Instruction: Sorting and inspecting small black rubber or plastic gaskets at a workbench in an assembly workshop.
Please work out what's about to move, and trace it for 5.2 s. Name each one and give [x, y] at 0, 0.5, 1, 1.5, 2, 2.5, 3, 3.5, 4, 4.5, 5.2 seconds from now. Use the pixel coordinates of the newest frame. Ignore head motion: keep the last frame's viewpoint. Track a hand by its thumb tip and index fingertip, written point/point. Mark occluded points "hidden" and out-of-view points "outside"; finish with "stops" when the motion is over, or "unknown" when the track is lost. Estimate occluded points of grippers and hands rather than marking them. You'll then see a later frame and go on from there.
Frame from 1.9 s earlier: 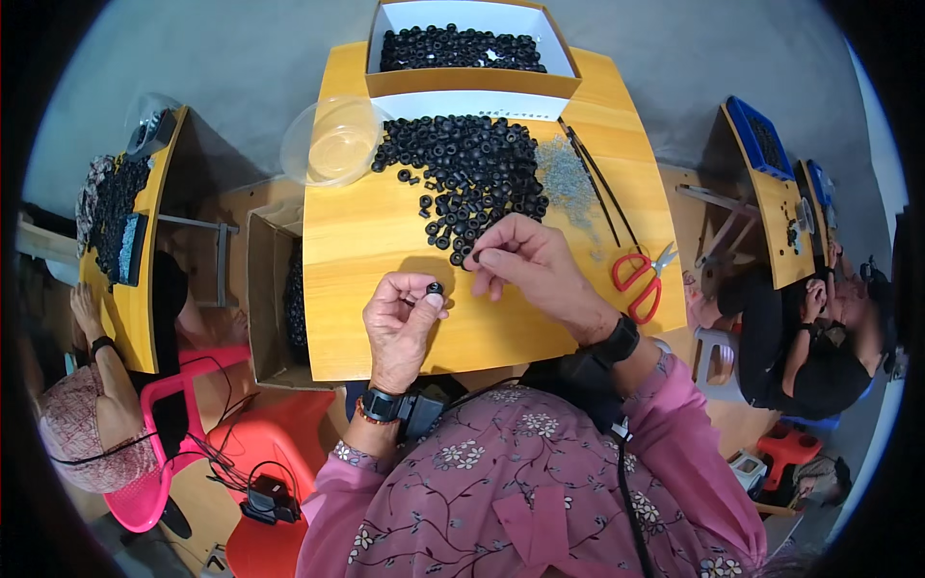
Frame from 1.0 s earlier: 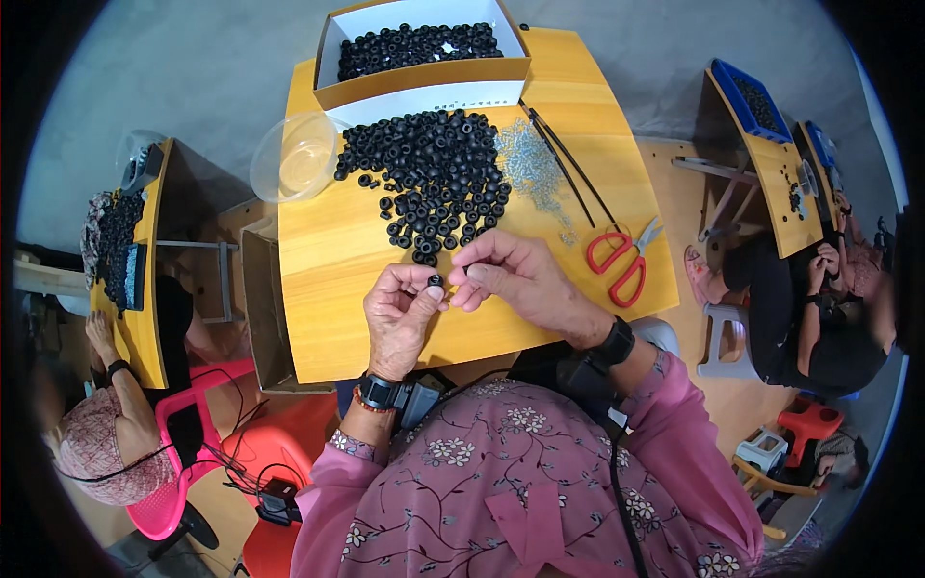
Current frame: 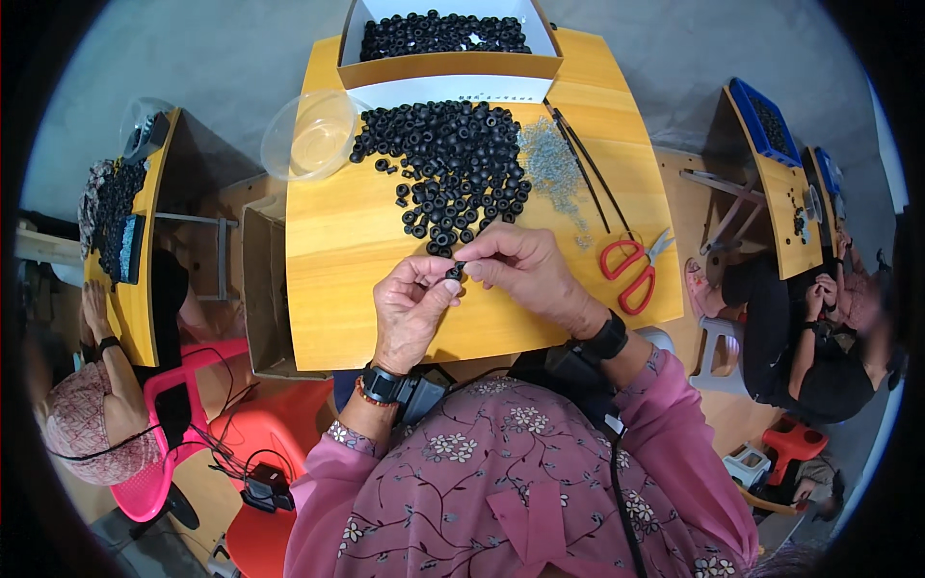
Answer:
black round plastic cap: [452, 275] [454, 274] [453, 276] [449, 272] [446, 275] [453, 273] [450, 273] [405, 276] hidden hidden hidden
black round plastic cap: hidden hidden hidden hidden hidden hidden hidden hidden hidden [474, 260] [440, 276]
left hand: [454, 283]/[449, 264] [455, 282]/[450, 266] [454, 281]/[451, 270] [448, 275]/[448, 271] [438, 273]/[439, 269] [448, 272]/[452, 267] [448, 273]/[449, 276] [403, 284]/[397, 277] [248, 301]/[237, 299] [325, 267]/[314, 252] [445, 283]/[439, 273]
right hand: [471, 266]/[463, 259] [469, 270]/[463, 263] [467, 275]/[459, 270] [464, 275]/[447, 261] [450, 294]/[447, 264] [463, 287]/[464, 263] [457, 290]/[469, 277] [484, 274]/[484, 252] [452, 246]/[447, 235] [483, 256]/[470, 258] [495, 312]/[491, 305]

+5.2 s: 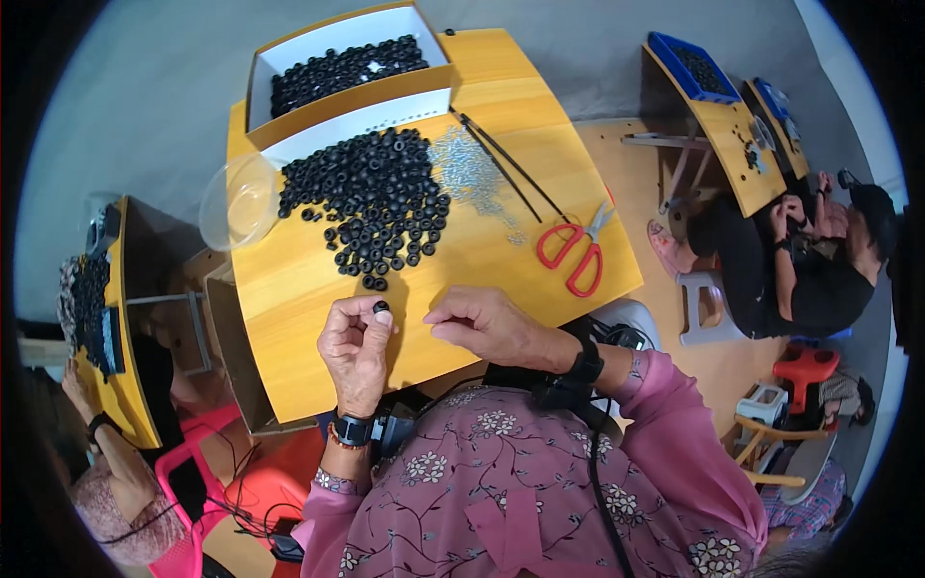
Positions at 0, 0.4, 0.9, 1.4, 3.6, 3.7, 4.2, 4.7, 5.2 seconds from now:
right hand: [441, 329]/[438, 323] [552, 222]/[550, 220] [528, 234]/[531, 232] [528, 235]/[532, 231] [529, 199]/[530, 197] [537, 198]/[536, 193] [499, 344]/[487, 328] [466, 306]/[465, 296] [408, 293]/[402, 283]

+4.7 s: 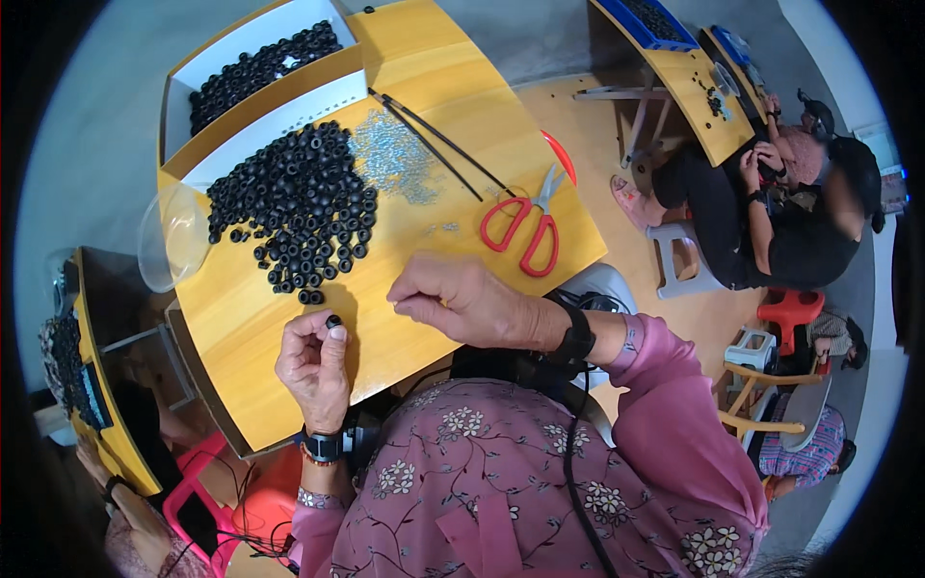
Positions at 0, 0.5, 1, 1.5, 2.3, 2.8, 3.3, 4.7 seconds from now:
black round plastic cap: [332, 321] [340, 317] [337, 317] [331, 321] [333, 321] [334, 320] [332, 318] [285, 344]
tiny metal spring: hidden [336, 307] [327, 318] [329, 320] [332, 320] [333, 318] [332, 316] [285, 342]
left hand: [337, 327]/[327, 321] [346, 324]/[337, 310] [344, 323]/[334, 313] [336, 326]/[328, 316] [337, 326]/[328, 320] [338, 325]/[329, 319] [337, 323]/[327, 315] [290, 347]/[281, 338]
right hand: [408, 309]/[405, 298] [345, 304]/[338, 294] [351, 326]/[324, 314] [362, 317]/[352, 308] [499, 187]/[500, 185] [484, 168]/[485, 163] [487, 171]/[486, 163] [294, 285]/[295, 279]

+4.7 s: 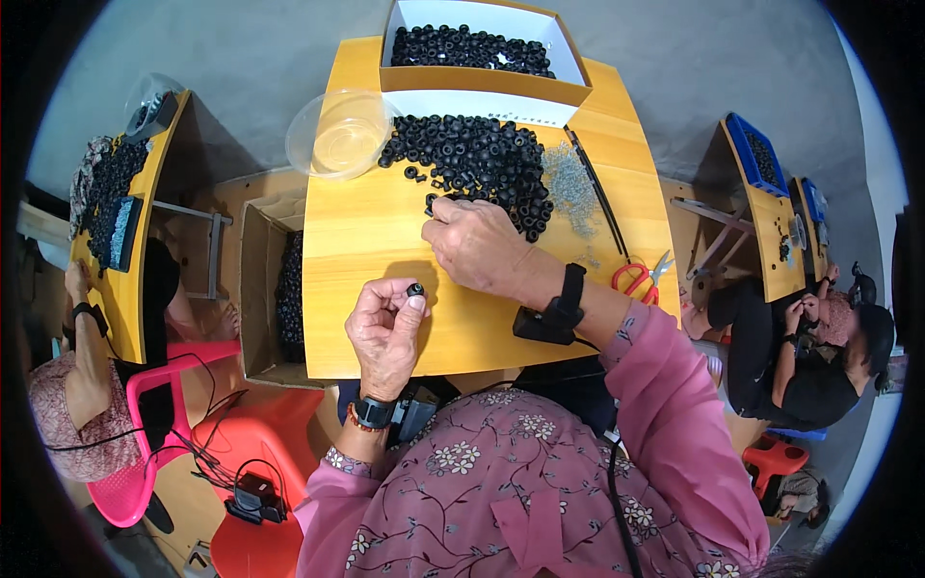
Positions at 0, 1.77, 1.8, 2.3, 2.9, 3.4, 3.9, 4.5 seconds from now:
black round plastic cap: [415, 290] [471, 287] [470, 286] [473, 286] [473, 287] stops
small black plastic insert: hidden [504, 268] [505, 269] [484, 279] [482, 281] hidden hidden hidden
tiny metal spring: [415, 289] [471, 285] [470, 285] hidden hidden hidden hidden hidden
left hand: [420, 296]/[411, 284] [472, 293]/[466, 279] [472, 293]/[467, 279] [478, 291]/[469, 281] [477, 291]/[473, 280] [475, 291]/[472, 282] [466, 287]/[469, 283] [458, 283]/[464, 284]
right hand: [443, 244]/[447, 240] [512, 272]/[500, 260] [513, 273]/[500, 260] [494, 286]/[493, 277] [493, 287]/[490, 279] [491, 288]/[485, 281] [491, 295]/[469, 281] [469, 306]/[480, 285]

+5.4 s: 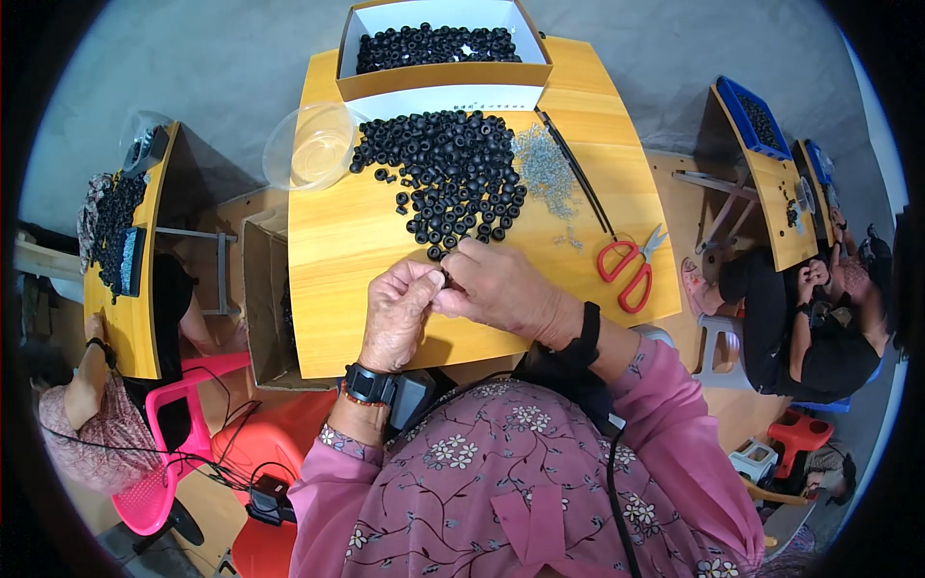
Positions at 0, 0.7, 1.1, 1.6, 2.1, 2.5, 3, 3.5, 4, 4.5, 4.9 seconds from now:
right hand: [441, 300]/[457, 277] [436, 294]/[449, 279] [440, 292]/[451, 272] [445, 295]/[446, 273] [445, 276]/[446, 274] [444, 281]/[440, 273] [455, 265]/[443, 257] [453, 269]/[443, 265] [451, 271]/[442, 264] [446, 266]/[434, 263] [446, 268]/[429, 264]

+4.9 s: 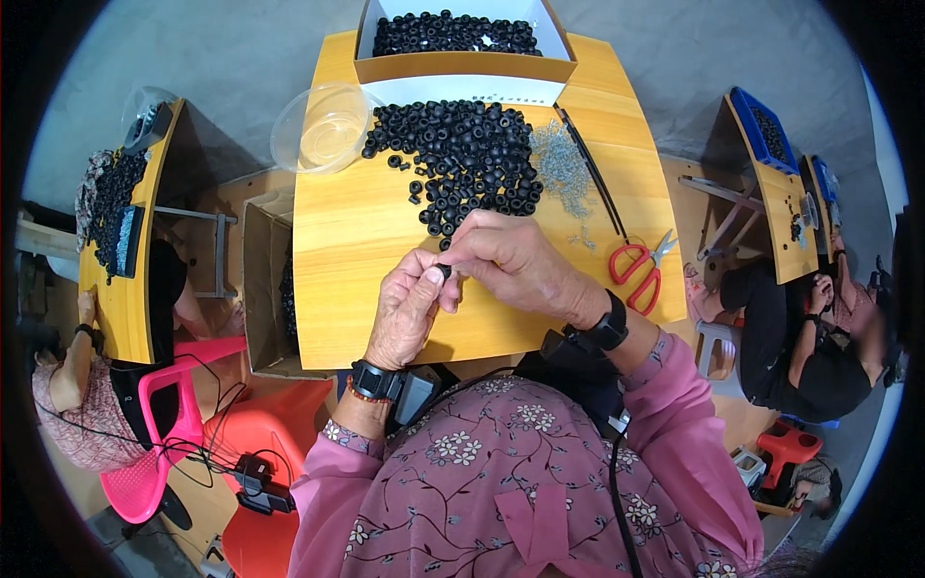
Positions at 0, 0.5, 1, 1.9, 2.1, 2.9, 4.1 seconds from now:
right hand: [461, 262]/[444, 257] [457, 270]/[439, 265] [458, 271]/[446, 266] [460, 266]/[455, 262] [457, 270]/[450, 266] [456, 288]/[472, 269] [454, 287]/[468, 270]

